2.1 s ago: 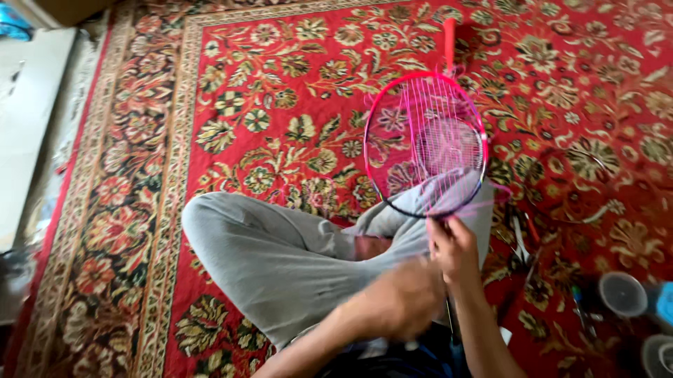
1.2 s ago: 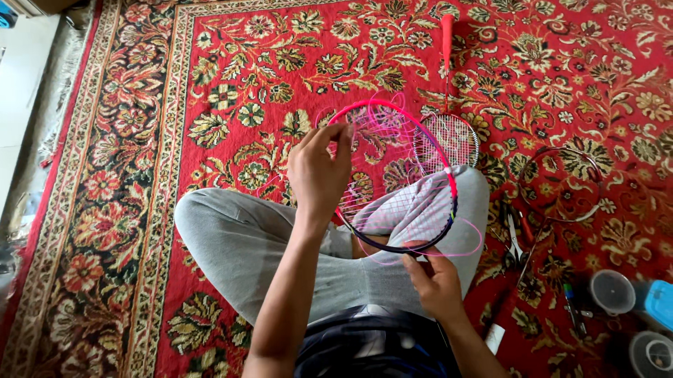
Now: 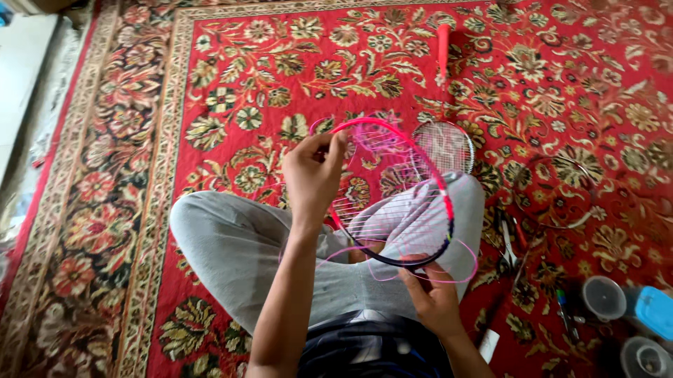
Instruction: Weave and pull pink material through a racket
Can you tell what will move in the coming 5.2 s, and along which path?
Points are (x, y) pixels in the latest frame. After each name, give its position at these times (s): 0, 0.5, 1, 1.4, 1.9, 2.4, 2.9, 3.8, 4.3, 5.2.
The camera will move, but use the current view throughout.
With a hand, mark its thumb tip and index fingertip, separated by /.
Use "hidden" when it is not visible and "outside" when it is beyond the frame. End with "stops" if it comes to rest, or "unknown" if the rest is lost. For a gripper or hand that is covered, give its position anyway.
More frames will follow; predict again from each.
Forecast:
pink and navy badminton racket: (387, 192) (411, 164) (402, 179) (390, 189) (426, 150) (428, 151) (387, 182) (485, 126) (451, 135) (476, 154)
loose pink string: (352, 139) (399, 270) (358, 132) (355, 134) (409, 276) (355, 238) (348, 153) (322, 315) (342, 217) (311, 189)
left hand: (341, 134)/(349, 152) (400, 298)/(395, 291) (356, 138)/(353, 152) (346, 134)/(342, 162) (396, 330)/(391, 322) (371, 218)/(361, 219) (346, 158)/(348, 161) (342, 295)/(343, 283) (352, 217)/(346, 215) (335, 134)/(336, 135)
right hand: (403, 273)/(401, 262) (420, 252)/(416, 244) (412, 267)/(410, 257) (407, 273)/(404, 264) (427, 237)/(430, 245) (428, 242)/(424, 241) (406, 268)/(403, 259) (466, 212)/(466, 207) (440, 235)/(439, 239) (454, 244)/(452, 243)

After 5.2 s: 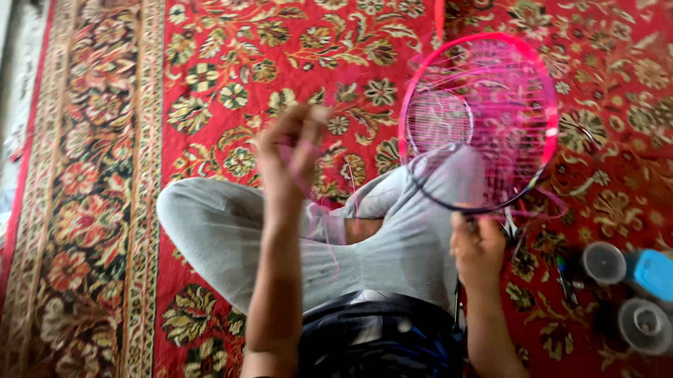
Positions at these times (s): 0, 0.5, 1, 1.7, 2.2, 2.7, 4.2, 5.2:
pink and navy badminton racket: (478, 122) (449, 126) (421, 133) (413, 135) (410, 159) (411, 164) (405, 164) (403, 165)
loose pink string: (300, 173) (317, 103) (277, 173) stops
left hand: (323, 109)/(325, 110) (311, 120)/(312, 103) (344, 151)/(345, 141) (365, 194)/(361, 187) (315, 125)/(320, 103) (282, 128)/(284, 120) (347, 171)/(346, 170) (357, 225)/(357, 207)
right hand: (456, 219)/(454, 218) (445, 221)/(440, 210) (427, 230)/(427, 212) (424, 232)/(442, 215) (429, 241)/(421, 236) (432, 245)/(424, 242) (442, 272)/(415, 242) (433, 243)/(419, 235)

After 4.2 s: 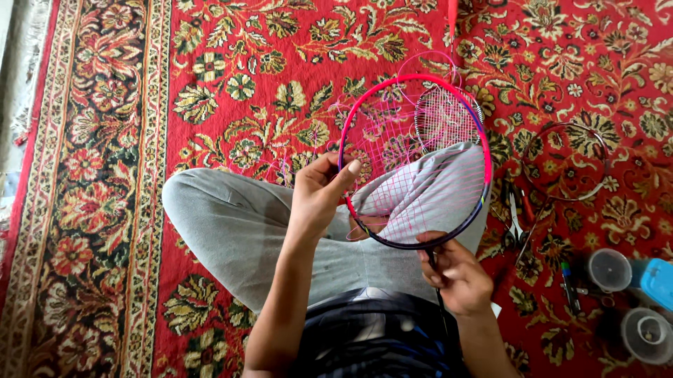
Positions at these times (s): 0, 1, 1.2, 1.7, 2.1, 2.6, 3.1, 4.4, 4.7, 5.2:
pink and navy badminton racket: (414, 162) (413, 163) (403, 167) (400, 169) (432, 157) (433, 157) (431, 163) (419, 171) (426, 172) (433, 169)
left hand: (356, 166)/(355, 165) (364, 221)/(365, 203) (373, 230)/(370, 212) (374, 229)/(370, 212) (362, 208)/(359, 190) (357, 197)/(355, 183) (317, 187)/(325, 176) (333, 141)/(338, 141) (330, 146)/(335, 139) (351, 139)/(348, 147)
right hand: (447, 272)/(421, 240) (439, 242)/(425, 234) (433, 240)/(418, 236) (429, 241)/(417, 241) (445, 247)/(439, 237) (438, 252)/(432, 239) (438, 253)/(432, 242) (428, 260)/(422, 249) (438, 259)/(432, 248) (448, 252)/(441, 244)

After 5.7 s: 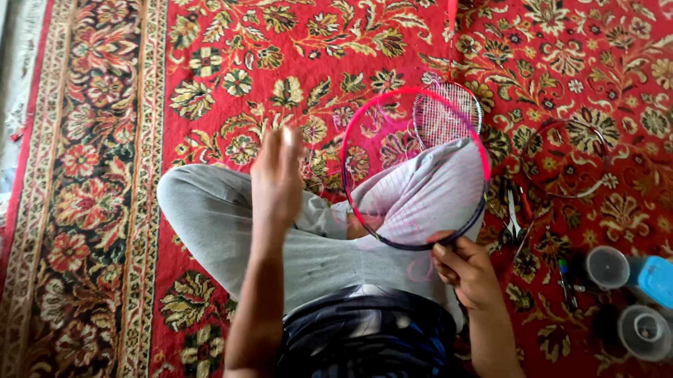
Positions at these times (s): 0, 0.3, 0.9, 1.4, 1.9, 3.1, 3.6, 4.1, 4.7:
pink and navy badminton racket: (415, 168) (426, 145) (413, 145) (428, 125) (416, 124) (437, 123) (431, 145) (412, 175) (413, 177)
left hand: (284, 133)/(299, 150) (362, 215)/(351, 222) (369, 199)/(368, 202) (387, 220)/(383, 217) (379, 219)/(378, 218) (394, 209)/(391, 207) (381, 206)/(346, 230) (352, 155)/(351, 154) (332, 146)/(334, 144)
right hand: (439, 249)/(431, 240) (434, 242)/(426, 233) (424, 245)/(420, 236) (429, 227)/(422, 220) (423, 218)/(414, 210) (436, 229)/(430, 220) (434, 240)/(426, 233) (431, 256)/(422, 247) (429, 254)/(422, 247)

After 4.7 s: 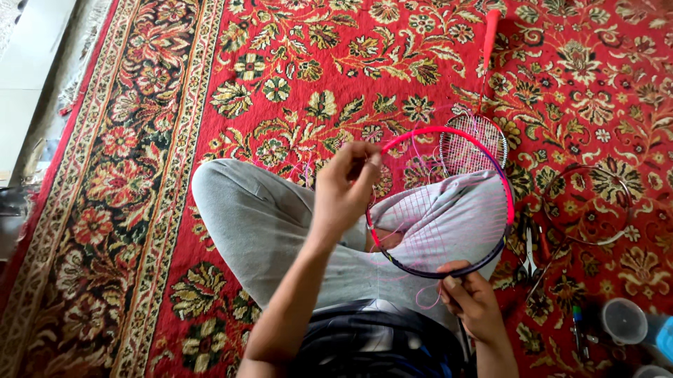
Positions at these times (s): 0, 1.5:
pink and navy badminton racket: (440, 202) (457, 213)
left hand: (377, 159)/(378, 159) (295, 127)/(301, 135)
right hand: (447, 280)/(440, 272) (489, 280)/(477, 271)

